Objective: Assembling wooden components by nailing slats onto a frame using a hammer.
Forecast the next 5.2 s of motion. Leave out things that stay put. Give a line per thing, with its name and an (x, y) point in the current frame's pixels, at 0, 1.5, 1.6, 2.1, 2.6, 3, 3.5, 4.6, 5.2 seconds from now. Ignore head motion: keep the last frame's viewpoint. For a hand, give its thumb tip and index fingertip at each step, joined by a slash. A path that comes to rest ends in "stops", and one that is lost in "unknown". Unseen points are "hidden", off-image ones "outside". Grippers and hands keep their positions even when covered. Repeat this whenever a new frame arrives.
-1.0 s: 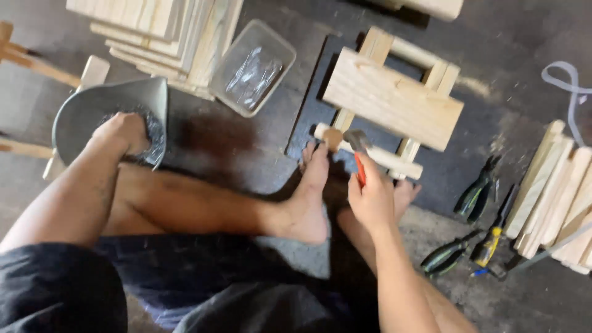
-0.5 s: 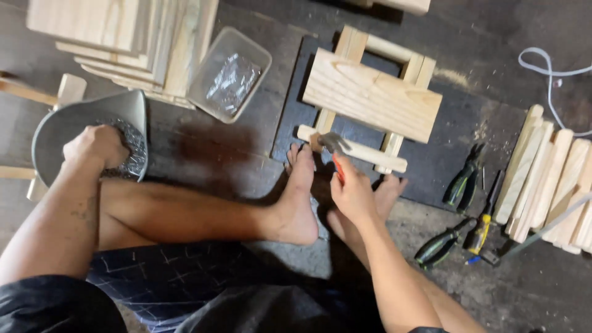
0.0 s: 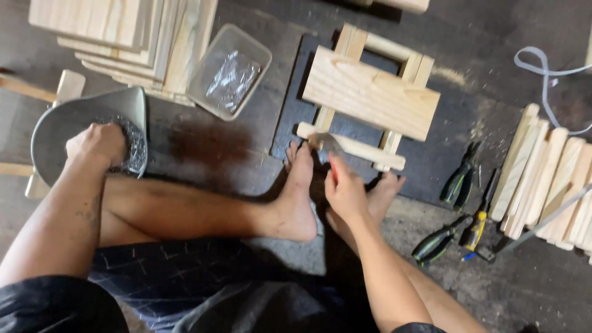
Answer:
claw hammer with orange handle: (332, 161) (433, 199) (434, 198) (418, 191) (408, 186) (419, 192) (420, 194) (408, 193) (429, 203)
left hand: (111, 156)/(112, 153) (385, 162)/(391, 153) (383, 162)/(389, 155) (380, 165)/(387, 155) (381, 165)/(388, 151) (375, 168)/(385, 149) (376, 170)/(381, 153) (371, 168)/(379, 155) (367, 107)/(377, 98)
right hand: (331, 177)/(331, 155) (413, 205)/(438, 193) (414, 204)/(442, 193) (399, 202)/(418, 185) (391, 197)/(397, 187) (397, 197)/(412, 189) (397, 199)/(411, 197) (387, 207)/(398, 192) (413, 212)/(430, 203)

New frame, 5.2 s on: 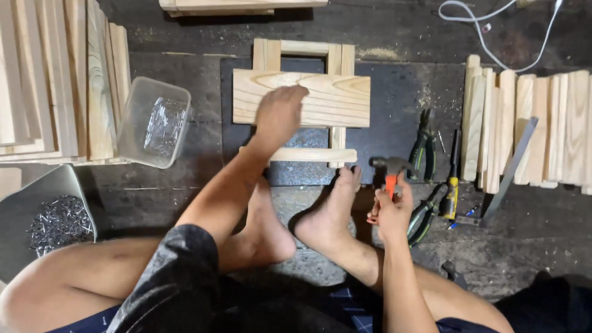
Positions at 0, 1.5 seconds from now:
claw hammer with orange handle: (391, 179) (350, 232)
wooden stool frame with slats: (302, 102) (337, 74)
left hand: (299, 104)/(306, 92) (174, 127)/(172, 114)
right hand: (382, 191)/(397, 177) (372, 96)/(442, 93)

